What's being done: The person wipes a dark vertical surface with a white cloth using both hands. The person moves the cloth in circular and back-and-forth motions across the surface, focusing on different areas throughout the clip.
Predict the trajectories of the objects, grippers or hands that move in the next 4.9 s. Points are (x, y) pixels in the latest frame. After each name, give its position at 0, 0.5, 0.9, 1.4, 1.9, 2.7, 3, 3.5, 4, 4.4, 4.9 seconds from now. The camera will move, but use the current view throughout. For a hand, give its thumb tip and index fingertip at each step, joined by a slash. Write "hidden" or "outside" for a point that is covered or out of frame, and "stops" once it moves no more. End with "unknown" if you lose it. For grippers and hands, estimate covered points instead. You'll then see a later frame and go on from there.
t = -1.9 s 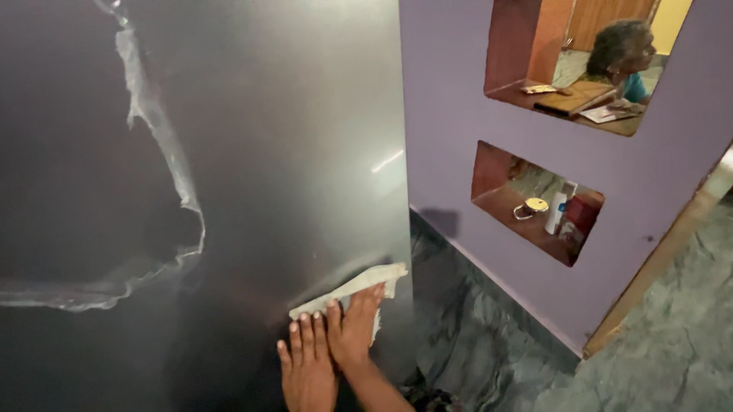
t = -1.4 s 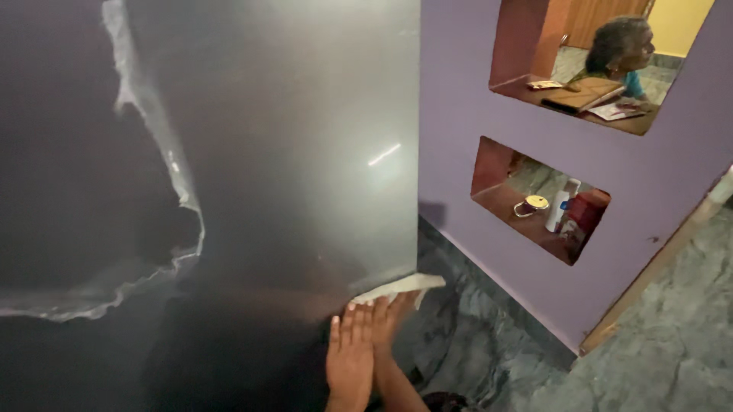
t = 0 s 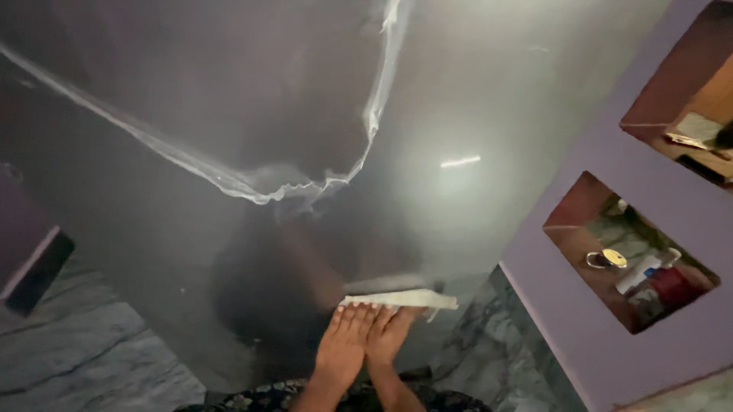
white cloth: (399, 302) (322, 322) (303, 278) (291, 312) (236, 302) (203, 324) (179, 318) (169, 309) (186, 335) (186, 313) (136, 332)
left hand: (364, 335)/(371, 304) (320, 360)/(310, 331) (285, 302)/(272, 274) (271, 339)/(265, 314) (227, 335)/(218, 311) (209, 363)/(184, 332) (179, 339)/(143, 319) (172, 321)/(149, 302) (213, 343)/(190, 328) (201, 326)/(166, 308) (131, 335)/(91, 329)
right hand: (387, 302)/(412, 291) (296, 339)/(322, 315) (291, 297)/(325, 271) (279, 324)/(289, 301) (228, 323)/(238, 294) (204, 349)/(193, 323) (198, 332)/(193, 302) (167, 334)/(164, 304) (201, 371)/(170, 343) (195, 334)/(192, 301) (158, 358)/(141, 326)

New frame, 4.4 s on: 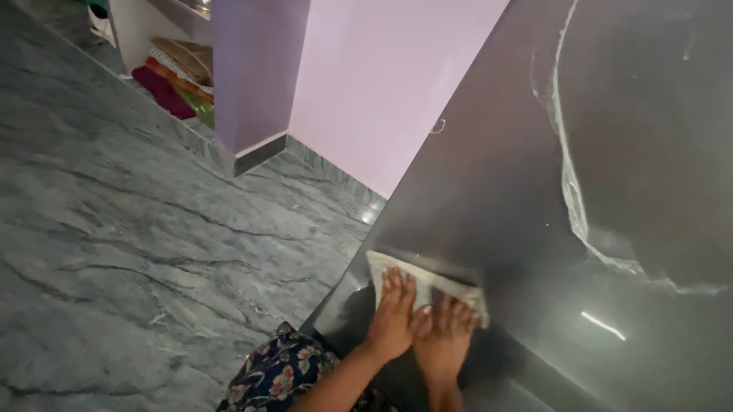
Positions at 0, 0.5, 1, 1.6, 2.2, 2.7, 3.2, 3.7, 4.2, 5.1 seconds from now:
white cloth: (424, 292) (376, 274) (369, 287) (448, 291) (399, 296) (470, 298) (470, 314) (454, 313) (500, 312) (489, 339)
left hand: (422, 308)/(406, 275) (373, 273)/(352, 247) (370, 287)/(343, 274) (439, 294)/(427, 261) (396, 305)/(379, 281) (472, 319)/(474, 286) (465, 334)/(468, 304) (472, 334)/(476, 306) (484, 325)/(515, 312) (475, 362)/(488, 332)
right hand: (424, 312)/(443, 290) (376, 303)/(383, 273) (373, 322)/(374, 287) (435, 304)/(465, 290) (400, 324)/(404, 301) (477, 327)/(510, 317) (479, 325)/(520, 322) (512, 337)/(521, 331) (511, 326)/(539, 323) (493, 351)/(517, 341)

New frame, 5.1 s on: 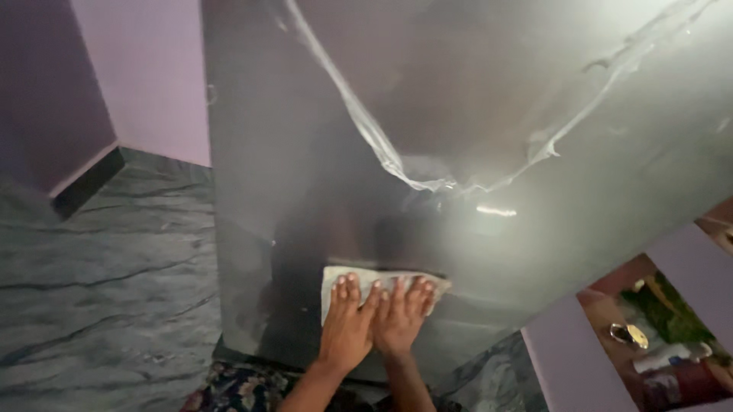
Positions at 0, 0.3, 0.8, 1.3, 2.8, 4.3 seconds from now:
white cloth: (378, 288) (413, 301) (401, 336) (464, 319) (414, 270) (322, 260)
left hand: (372, 315)/(374, 283) (404, 326)/(418, 299) (383, 355)/(395, 331) (440, 352)/(451, 317) (396, 298)/(385, 265) (314, 266)/(306, 233)
right hand: (386, 296)/(402, 279) (427, 305)/(451, 295) (403, 337)/(418, 322) (469, 318)/(498, 308) (411, 292)/(439, 264) (313, 288)/(335, 254)

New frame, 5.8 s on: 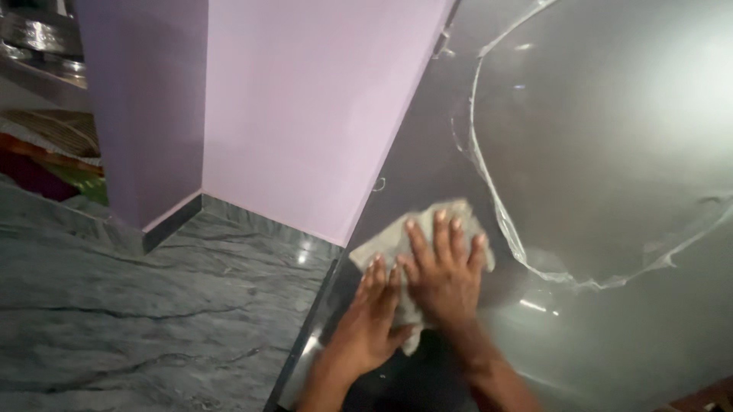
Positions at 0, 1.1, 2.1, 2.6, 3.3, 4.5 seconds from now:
white cloth: (416, 263) (428, 278) (426, 320) (466, 263) (527, 349) (607, 368)
left hand: (417, 327)/(393, 264) (428, 313)/(394, 274) (408, 332)/(399, 303) (453, 310)/(432, 272) (513, 377)/(505, 352) outside/(592, 362)
right hand: (400, 259)/(413, 222) (414, 281)/(428, 246) (413, 314)/(440, 289) (456, 258)/(490, 227) (532, 342)/(580, 326) (591, 358)/(655, 345)

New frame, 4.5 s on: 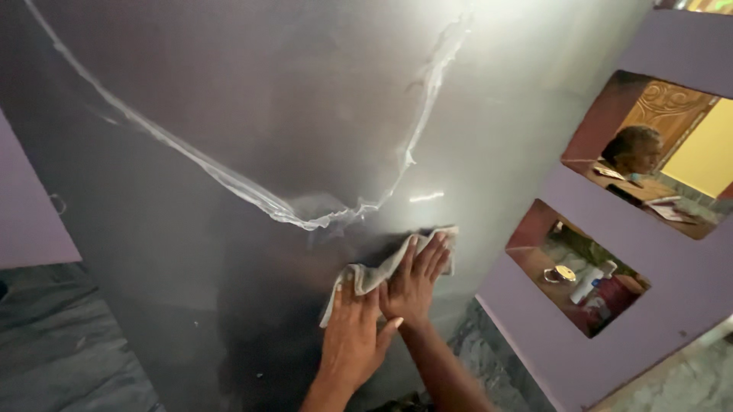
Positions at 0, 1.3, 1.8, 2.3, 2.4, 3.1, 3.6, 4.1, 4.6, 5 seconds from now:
white cloth: (387, 275) (459, 202) (457, 195) (456, 218) (467, 200) (500, 167) (502, 146) (513, 109) (510, 135) (540, 74)
left hand: (399, 320)/(373, 276) (440, 239)/(435, 189) (439, 230)/(432, 184) (436, 244)/(456, 193) (448, 227)/(463, 172) (474, 196)/(480, 144) (477, 188)/(467, 136) (476, 185)/(463, 133) (470, 157)/(476, 139) (488, 160)/(496, 104)
right hand: (376, 270)/(418, 235) (433, 198)/(487, 155) (442, 190)/(492, 151) (453, 202)/(500, 181) (463, 183)/(512, 157) (493, 150)/(547, 119) (480, 121)/(537, 63) (477, 85)/(524, 16) (484, 109)/(539, 48) (499, 59)/outside

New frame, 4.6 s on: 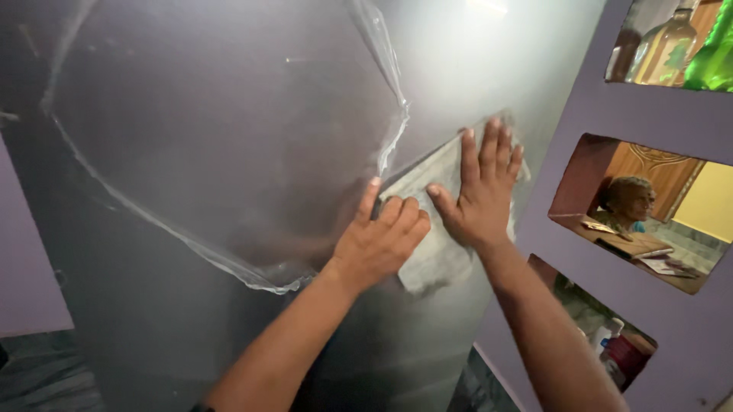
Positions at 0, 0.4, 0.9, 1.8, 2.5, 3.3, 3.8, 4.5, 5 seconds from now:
white cloth: (452, 206) (467, 152) (476, 202) (466, 223) (457, 271) (450, 298) (396, 330) (434, 296) (435, 354)
left hand: (417, 229)/(420, 212) (434, 231)/(430, 180) (439, 265)/(439, 207) (438, 247)/(438, 194) (443, 301)/(425, 249) (430, 322)/(441, 278) (378, 358)/(370, 311) (464, 287)/(458, 249) (427, 361)/(412, 329)
right hand: (428, 182)/(468, 128) (428, 141)/(451, 68) (469, 166)/(516, 120) (456, 189)/(508, 152) (433, 249)/(481, 222) (446, 283)/(493, 263) (397, 331)/(435, 302) (462, 343)/(478, 310) (453, 348)/(466, 324)

